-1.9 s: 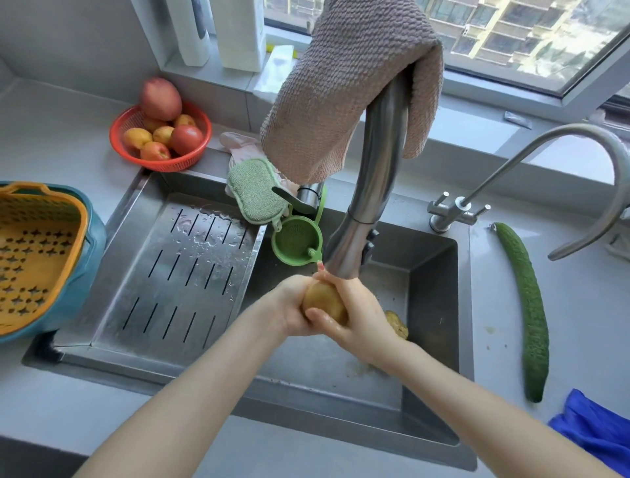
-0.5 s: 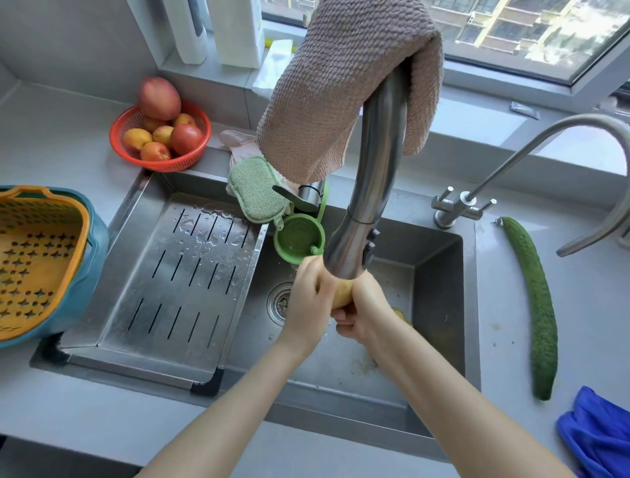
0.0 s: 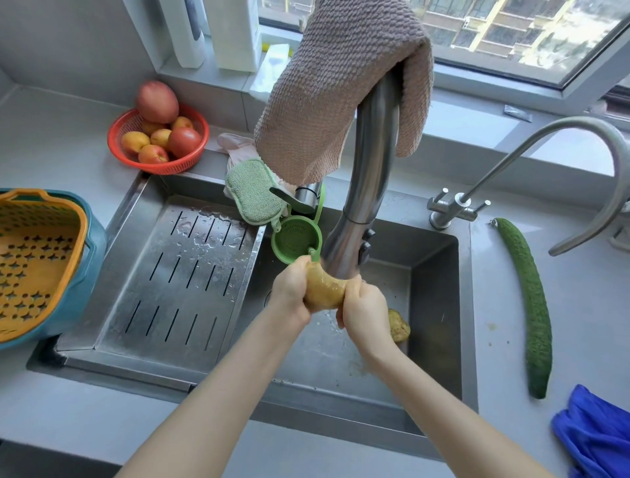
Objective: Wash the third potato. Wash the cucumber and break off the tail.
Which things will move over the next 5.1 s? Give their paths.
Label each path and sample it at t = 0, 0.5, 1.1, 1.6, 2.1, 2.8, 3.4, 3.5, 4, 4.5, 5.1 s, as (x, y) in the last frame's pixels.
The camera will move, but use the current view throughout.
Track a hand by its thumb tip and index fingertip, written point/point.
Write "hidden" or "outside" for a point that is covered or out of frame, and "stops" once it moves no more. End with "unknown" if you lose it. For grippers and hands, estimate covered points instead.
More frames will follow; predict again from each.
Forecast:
large yellow potato: (325, 287) (331, 294) (340, 299) (331, 301) (373, 330) (384, 388) (390, 395) stops
long green cucumber: (535, 304) (535, 304) (535, 304) (535, 304) (535, 304) (535, 304) (537, 291) (537, 295) (443, 330) (347, 352) (375, 351)
left hand: (318, 260)/(328, 262) (329, 278)/(342, 289) (343, 295)/(344, 281) (311, 275)/(323, 275) (314, 274)/(323, 275) (318, 295)/(324, 297) (327, 289)/(330, 292) (329, 289)/(335, 291) (325, 292)/(330, 297) (324, 298)/(324, 303) (310, 276)/(312, 282)
right hand: (357, 274)/(340, 310) (328, 279)/(332, 282) (354, 266)/(311, 299) (313, 317)/(328, 283) (356, 338)/(377, 316) (388, 386)/(391, 382) (516, 297)/(545, 295) (518, 301)/(555, 294) (437, 316)/(435, 334) (329, 324)/(323, 355) (348, 327)/(347, 358)

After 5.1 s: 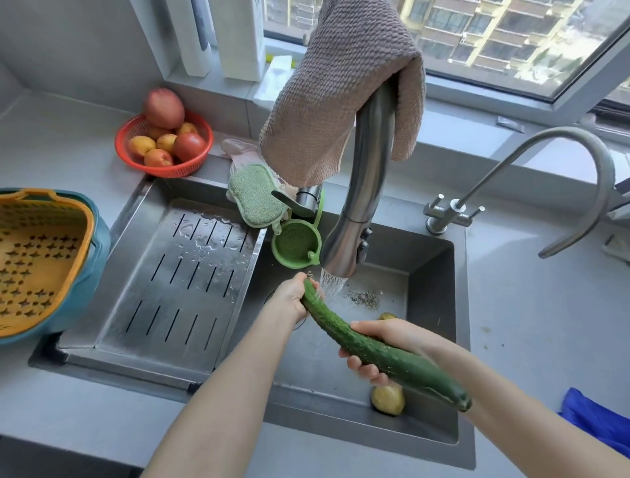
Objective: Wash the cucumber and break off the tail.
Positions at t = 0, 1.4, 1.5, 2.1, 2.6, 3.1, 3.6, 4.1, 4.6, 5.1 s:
long green cucumber: (372, 350) (365, 354) (365, 350) (346, 308) (313, 305) (304, 302) (317, 292) (302, 301) (312, 281) (314, 288)
left hand: (309, 278)/(311, 283) (321, 271)/(318, 277) (296, 269)/(298, 279) (311, 323)/(306, 315) (302, 311)/(300, 304) (313, 325)/(298, 313) (302, 296)/(313, 278) (322, 311)/(316, 303) (304, 295)/(303, 293) (343, 291)/(334, 289)
right hand: (346, 326)/(345, 356) (338, 338)/(352, 349) (341, 347)/(358, 346) (351, 317)/(361, 308) (317, 306)/(329, 310) (340, 295)/(328, 283) (352, 318)/(358, 310) (320, 275)/(319, 276) (324, 289)/(325, 286) (346, 306)/(370, 301)

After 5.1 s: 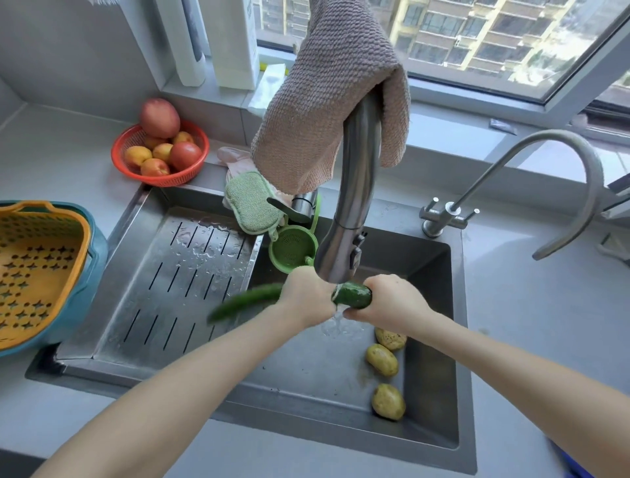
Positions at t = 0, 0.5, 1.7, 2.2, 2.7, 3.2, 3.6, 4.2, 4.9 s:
long green cucumber: (310, 294) (351, 302) (367, 346) (376, 356) (371, 360) (380, 354) (356, 325) (315, 314) (362, 296)
left hand: (339, 297)/(331, 294) (285, 289)/(293, 257) (281, 280)/(296, 288) (321, 265)/(312, 266) (297, 262)/(308, 265) (289, 270)/(299, 280) (332, 285)/(335, 300) (313, 295)/(323, 326) (337, 287)/(349, 294)
right hand: (343, 311)/(367, 305) (364, 336)/(381, 340) (367, 347)/(371, 363) (326, 302)/(332, 336) (331, 301)/(341, 336) (336, 309)/(349, 343) (324, 285)/(326, 304) (306, 289)/(308, 296) (365, 268)/(355, 280)

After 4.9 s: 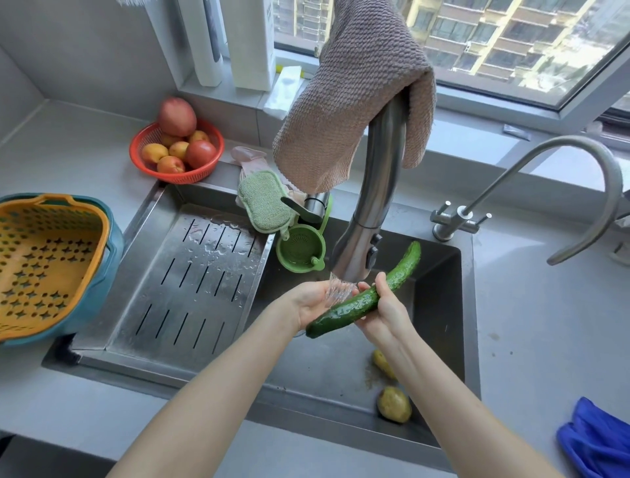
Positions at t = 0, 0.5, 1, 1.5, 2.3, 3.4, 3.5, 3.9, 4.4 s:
long green cucumber: (372, 297) (394, 259) (398, 274) (343, 321) (388, 346) (371, 318) (373, 315) (360, 341) (357, 308)
left hand: (348, 288)/(359, 295) (339, 279)/(339, 294) (343, 283)/(344, 309) (354, 285)/(351, 297) (310, 258)/(326, 259) (306, 306)/(317, 305) (314, 300)/(302, 283) (327, 286)/(329, 287) (302, 294)/(317, 303)
right hand: (376, 270)/(365, 281) (363, 265)/(375, 258) (366, 282)/(378, 272) (342, 290)/(327, 306) (358, 307)/(358, 341) (355, 307)/(354, 316) (358, 302)/(356, 313) (341, 312)/(328, 316) (339, 307)/(345, 308)

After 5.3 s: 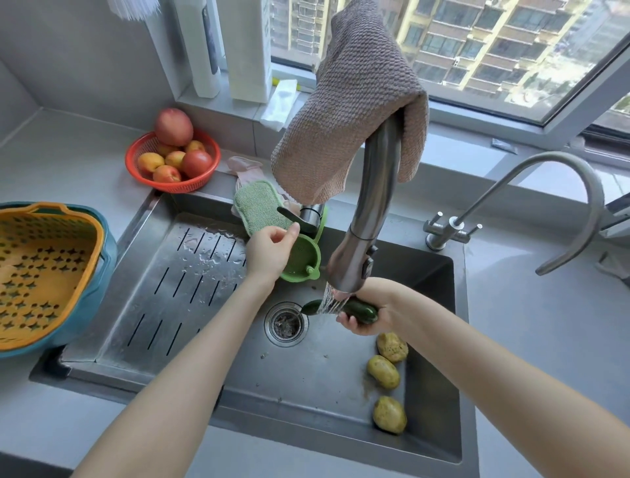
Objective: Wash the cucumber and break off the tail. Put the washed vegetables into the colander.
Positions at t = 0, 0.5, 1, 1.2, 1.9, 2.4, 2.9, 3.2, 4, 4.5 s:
long green cucumber: (340, 306) (348, 319) (374, 346) (375, 346) (190, 304) (2, 259) (57, 256) stops
blemished yellow potato: (392, 346) (392, 346) (392, 346) (392, 346) (392, 346) (392, 346) (392, 346) (392, 346) (388, 341) (397, 331)
oval yellow potato: (383, 372) (383, 372) (383, 372) (383, 372) hidden hidden hidden hidden (381, 371) (375, 356)
left hand: (295, 222)/(292, 242) (282, 203)/(290, 216) (326, 340)/(341, 321) (332, 336)/(334, 320) (155, 315)/(155, 296) outside (30, 273)/(48, 261) (105, 235)/(114, 238) (377, 375)/(369, 353) (381, 366)/(367, 349)
right hand: (334, 301)/(340, 307) (346, 318)/(345, 311) (382, 384)/(364, 330) (411, 388)/(391, 342) (259, 327)/(256, 296) (63, 217)/(60, 212) (65, 211)/(68, 209) (157, 275)/(160, 279) (387, 343)/(393, 327) (391, 333)/(402, 324)

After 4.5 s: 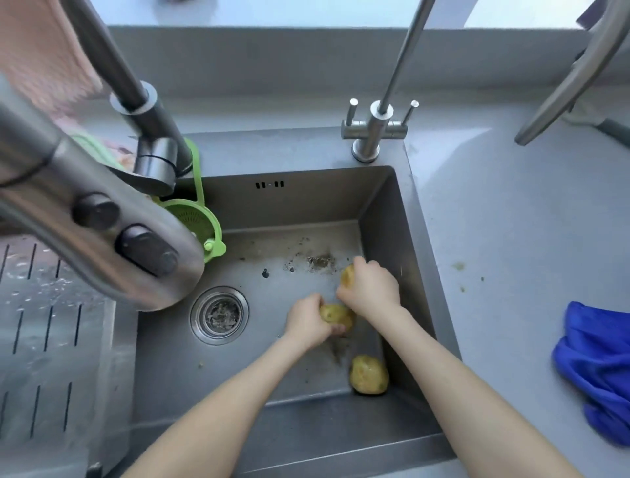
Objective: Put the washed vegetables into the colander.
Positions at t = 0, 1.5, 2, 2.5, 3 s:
large yellow potato: (369, 375) hidden hidden (357, 382) (313, 369)
blemished yellow potato: (352, 279) outside outside stops
oval yellow potato: (336, 315) outside outside stops
left hand: (345, 327)/(324, 312) outside outside (232, 305)/(224, 319) (170, 303)/(173, 312)
right hand: (345, 286)/(357, 268) outside (168, 340)/(180, 338) (359, 362)/(358, 341) (303, 367)/(313, 367)

